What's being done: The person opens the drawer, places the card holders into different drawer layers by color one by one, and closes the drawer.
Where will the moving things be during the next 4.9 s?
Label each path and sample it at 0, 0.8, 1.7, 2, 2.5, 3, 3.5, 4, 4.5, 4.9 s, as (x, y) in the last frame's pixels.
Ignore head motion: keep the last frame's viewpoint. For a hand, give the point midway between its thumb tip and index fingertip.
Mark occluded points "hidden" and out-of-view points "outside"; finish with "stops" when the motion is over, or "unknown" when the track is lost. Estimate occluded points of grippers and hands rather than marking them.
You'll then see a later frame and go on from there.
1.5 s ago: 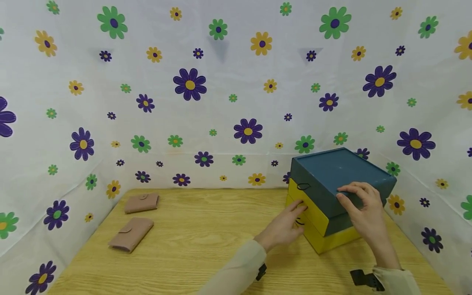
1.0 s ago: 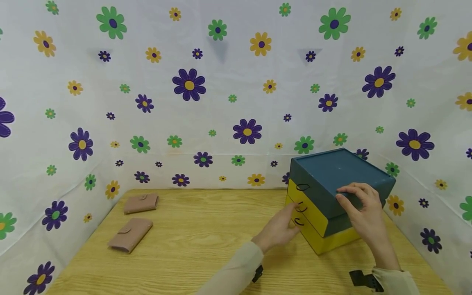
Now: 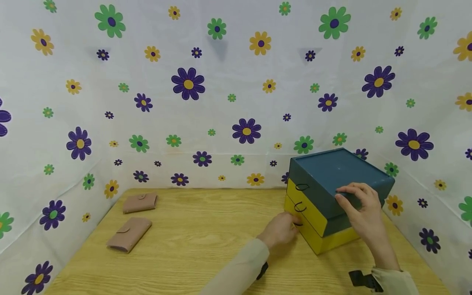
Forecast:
yellow drawer with black loop handle: (305, 230) (297, 227) (290, 232) (288, 232) (286, 232) stops
left hand: (288, 222) (278, 225) (259, 232) (257, 233) (254, 232) (250, 233) (249, 234) (246, 229) (230, 226) (214, 222)

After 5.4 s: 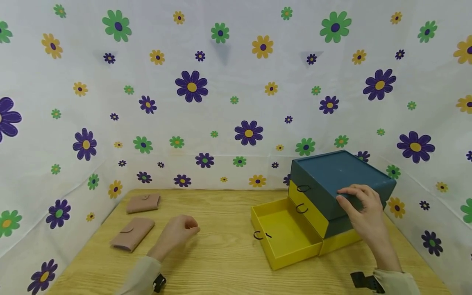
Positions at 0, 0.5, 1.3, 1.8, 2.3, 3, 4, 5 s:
pink card holder with snap tab: (133, 234) (133, 234) (140, 229) (140, 229) (144, 228) (150, 225) (173, 215) (206, 204)
left hand: (195, 222) (166, 218) (137, 230) (137, 233) (141, 232) (146, 225) (169, 211) (198, 199)

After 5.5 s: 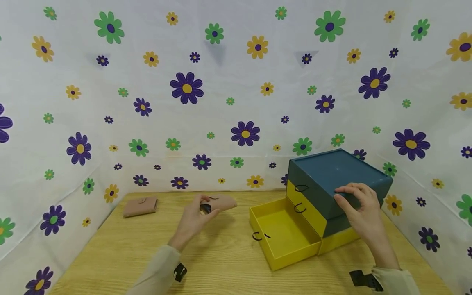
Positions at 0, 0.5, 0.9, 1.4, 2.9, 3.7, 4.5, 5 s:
pink card holder with snap tab: (219, 204) (231, 202) (242, 202) (256, 210) (264, 217) (272, 220) stops
left hand: (209, 201) (221, 201) (232, 202) (243, 209) (250, 211) (258, 213) (254, 210) (239, 208)

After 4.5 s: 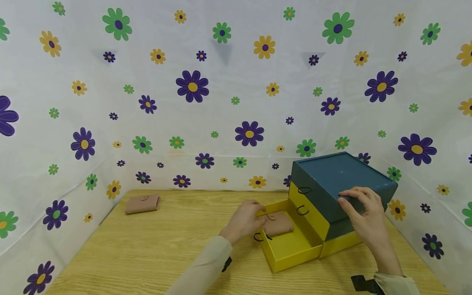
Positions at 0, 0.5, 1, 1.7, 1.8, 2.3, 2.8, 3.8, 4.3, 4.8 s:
left hand: (256, 210) (241, 208) (223, 209) (200, 205) (196, 204) (185, 202) (171, 202) (140, 203) (144, 203) (146, 208)

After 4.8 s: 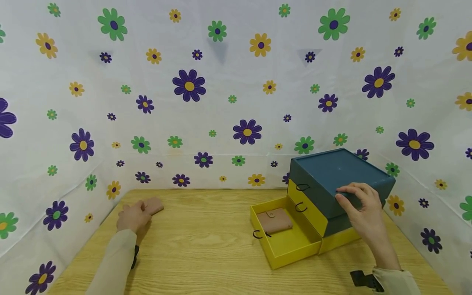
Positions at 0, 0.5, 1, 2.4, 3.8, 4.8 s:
pink card holder with snap tab: (150, 207) (152, 210) (156, 210) (171, 203) (209, 196) (241, 207)
left hand: (146, 208) (149, 212) (152, 214) (167, 202) (201, 197) (231, 209)

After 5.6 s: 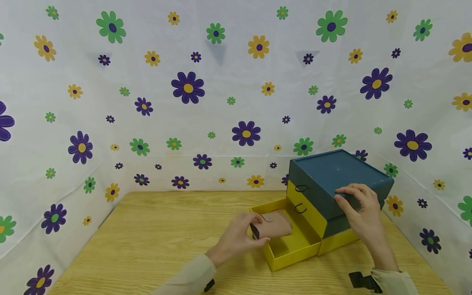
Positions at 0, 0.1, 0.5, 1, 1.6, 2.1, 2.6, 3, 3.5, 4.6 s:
pink card holder with snap tab: (271, 227) (274, 229) (282, 242) (287, 242) stops
left hand: (257, 226) (259, 227) (271, 230) (279, 230) (275, 227) (255, 219) (251, 227) (253, 234) (252, 238) (249, 243)

